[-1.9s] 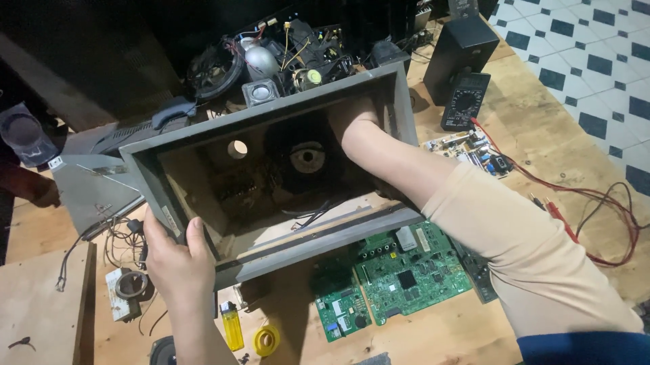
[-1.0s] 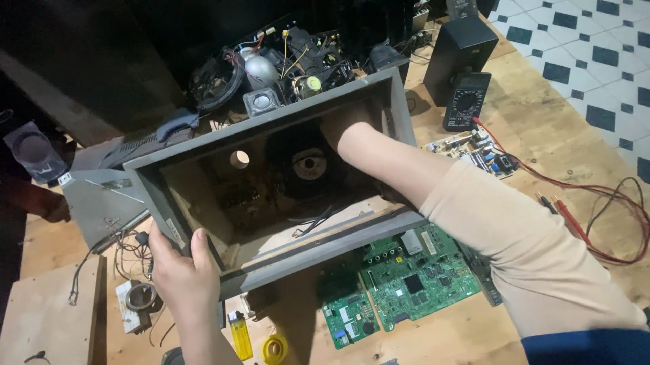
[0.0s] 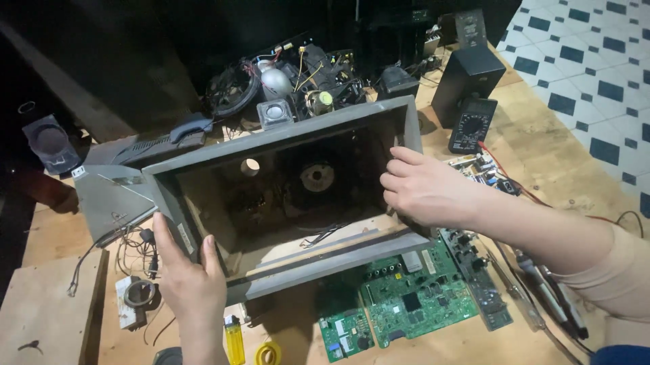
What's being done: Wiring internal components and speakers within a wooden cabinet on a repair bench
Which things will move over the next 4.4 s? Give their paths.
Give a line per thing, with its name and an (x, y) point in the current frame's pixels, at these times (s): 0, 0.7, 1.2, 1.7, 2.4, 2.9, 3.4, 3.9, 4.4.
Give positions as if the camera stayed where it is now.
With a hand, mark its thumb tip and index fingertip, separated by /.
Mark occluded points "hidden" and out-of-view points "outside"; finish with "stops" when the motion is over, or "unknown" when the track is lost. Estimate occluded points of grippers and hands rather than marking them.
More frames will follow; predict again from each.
gray wooden speaker cabinet: (289, 195) (293, 203) (292, 200) (294, 198) (291, 194) (287, 186) (286, 177) (283, 173) (289, 182)
left hand: (208, 241)/(156, 219) (303, 232)/(303, 234) (244, 228)/(247, 238) (251, 220)/(251, 224) (249, 179)/(245, 182) (248, 163)/(243, 169) (250, 181)/(246, 183) (255, 188)/(249, 193) (254, 201)/(251, 201)
right hand: (400, 200)/(400, 195) (387, 213)/(402, 203) (386, 208)/(401, 203) (389, 203)/(399, 198) (387, 202)/(397, 200) (384, 188)/(393, 185) (382, 186)/(387, 180) (362, 171)/(371, 166) (366, 160)/(374, 157)

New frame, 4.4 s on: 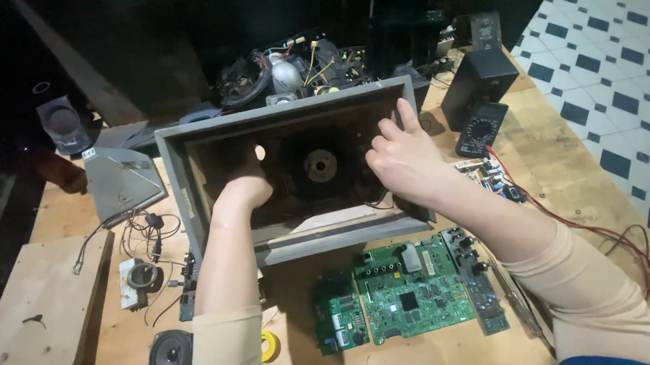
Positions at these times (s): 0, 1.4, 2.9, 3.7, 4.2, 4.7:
thin beige wire: (100, 227) (100, 227) hidden (98, 238) (69, 287) (123, 293)
left hand: (260, 189)/(256, 190) (366, 198)/(348, 188) (156, 230)/(161, 188) (179, 283)/(160, 291) (47, 303)/(47, 298) unknown
right hand: (371, 156)/(379, 153) (365, 245)/(367, 227) (371, 239)/(366, 228) (367, 231)/(363, 221) stops

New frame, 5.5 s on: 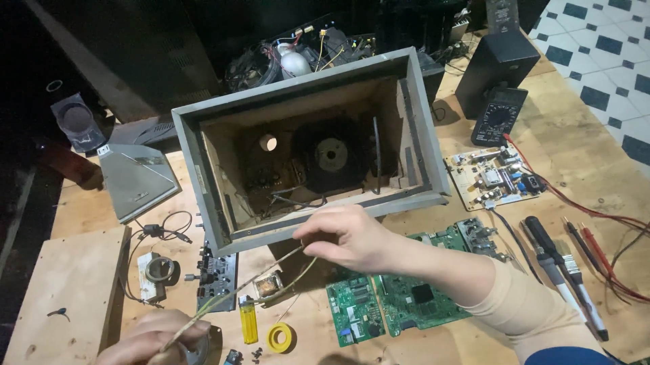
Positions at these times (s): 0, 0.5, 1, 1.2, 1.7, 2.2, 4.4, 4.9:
thin beige wire: (249, 283) (266, 300) (290, 303) (302, 330) (299, 334) (300, 327) (353, 337) (430, 318)
left hand: (180, 346)/(192, 343) (229, 310)/(224, 306) (269, 324)/(262, 310) (291, 337)/(288, 326) (236, 354)/(221, 338) (310, 344)/(279, 304) unknown
right hand: (313, 251)/(299, 240) (310, 283)/(293, 261) (349, 328)/(345, 303) (338, 339)/(329, 324) (320, 331)/(324, 329) (333, 322)/(334, 323) (359, 348)/(363, 356) (363, 341)/(369, 343)

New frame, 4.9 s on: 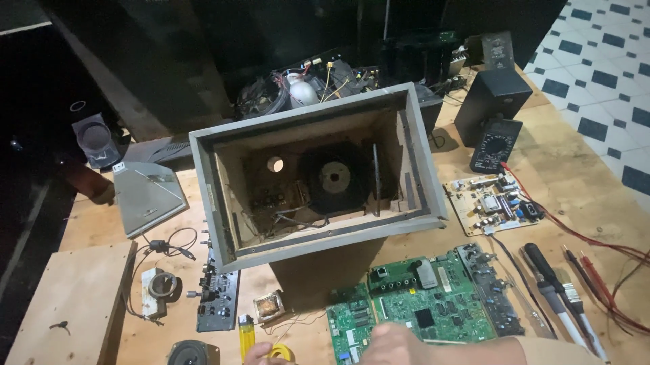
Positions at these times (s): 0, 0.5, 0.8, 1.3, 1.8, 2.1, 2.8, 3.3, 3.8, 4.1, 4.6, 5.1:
gray wooden speaker cabinet: (317, 178) (317, 178) (317, 178) (314, 189) (315, 207) (315, 210) (315, 204) (314, 203) (314, 203) (316, 204) (318, 206) (323, 205)
thin beige wire: (432, 342) (357, 348) (388, 230) (451, 206) (378, 202) (368, 189) (344, 189) (429, 187) (445, 199) (431, 222) (406, 261) (380, 303)
right hand: (365, 363)/outside (368, 349)/(369, 350) (430, 278)/(423, 272) (472, 217)/(463, 207) (391, 202)/(384, 196) (380, 185)/(375, 182) (358, 185)/(351, 183) (342, 180)/(338, 176) (346, 181)/(351, 185) (337, 172)/(337, 173) (346, 215)/(342, 202) (399, 316)/(391, 307)

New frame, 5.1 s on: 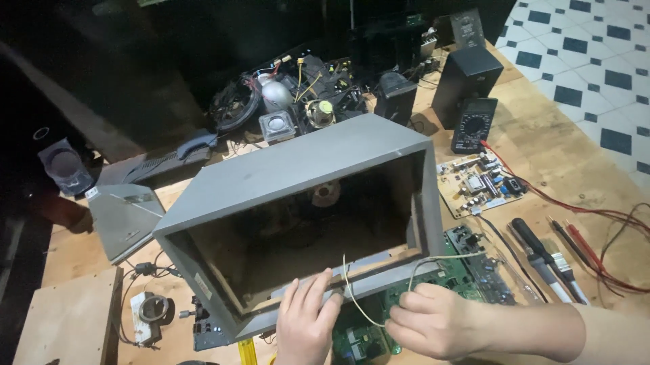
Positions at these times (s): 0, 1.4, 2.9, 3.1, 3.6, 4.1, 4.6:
thin beige wire: (374, 321) (356, 276) (262, 230) (247, 234) (369, 263) (351, 263) (325, 278)
left hand: (338, 306)/(337, 299) (340, 308)/(342, 297) (328, 299)/(333, 285) stops
right hand: (395, 334)/(386, 325) (378, 291)/(363, 272) (287, 227)/(290, 226) (267, 231)/(264, 224) (289, 219)/(294, 219) (317, 199)/(322, 196) (273, 247)/(282, 245)

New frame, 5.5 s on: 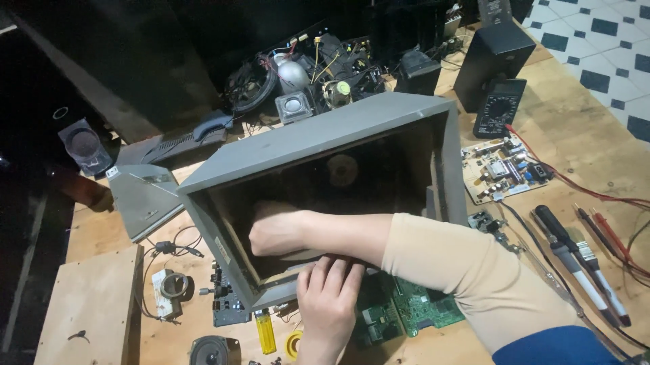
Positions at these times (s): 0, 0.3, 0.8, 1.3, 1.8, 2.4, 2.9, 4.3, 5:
thin beige wire: (303, 260) (300, 258) (327, 251) (372, 257) (372, 257) (379, 259) (380, 259) (373, 259) (339, 268)
left hand: (357, 280)/(358, 260) (361, 280)/(361, 261) (361, 281)/(363, 262) (360, 271)/(365, 255) (361, 268)/(364, 248) (362, 264)/(365, 244) (361, 266)/(367, 245) (366, 272)/(371, 242) (323, 265)/(324, 255)
right hand: (264, 240)/(275, 238) (259, 241)/(265, 240) (269, 240)/(278, 240) (303, 218)/(304, 219) (312, 225)/(304, 228) (320, 229)/(302, 228) (317, 231)/(297, 231) (334, 214)/(342, 218) (330, 225)/(336, 223)

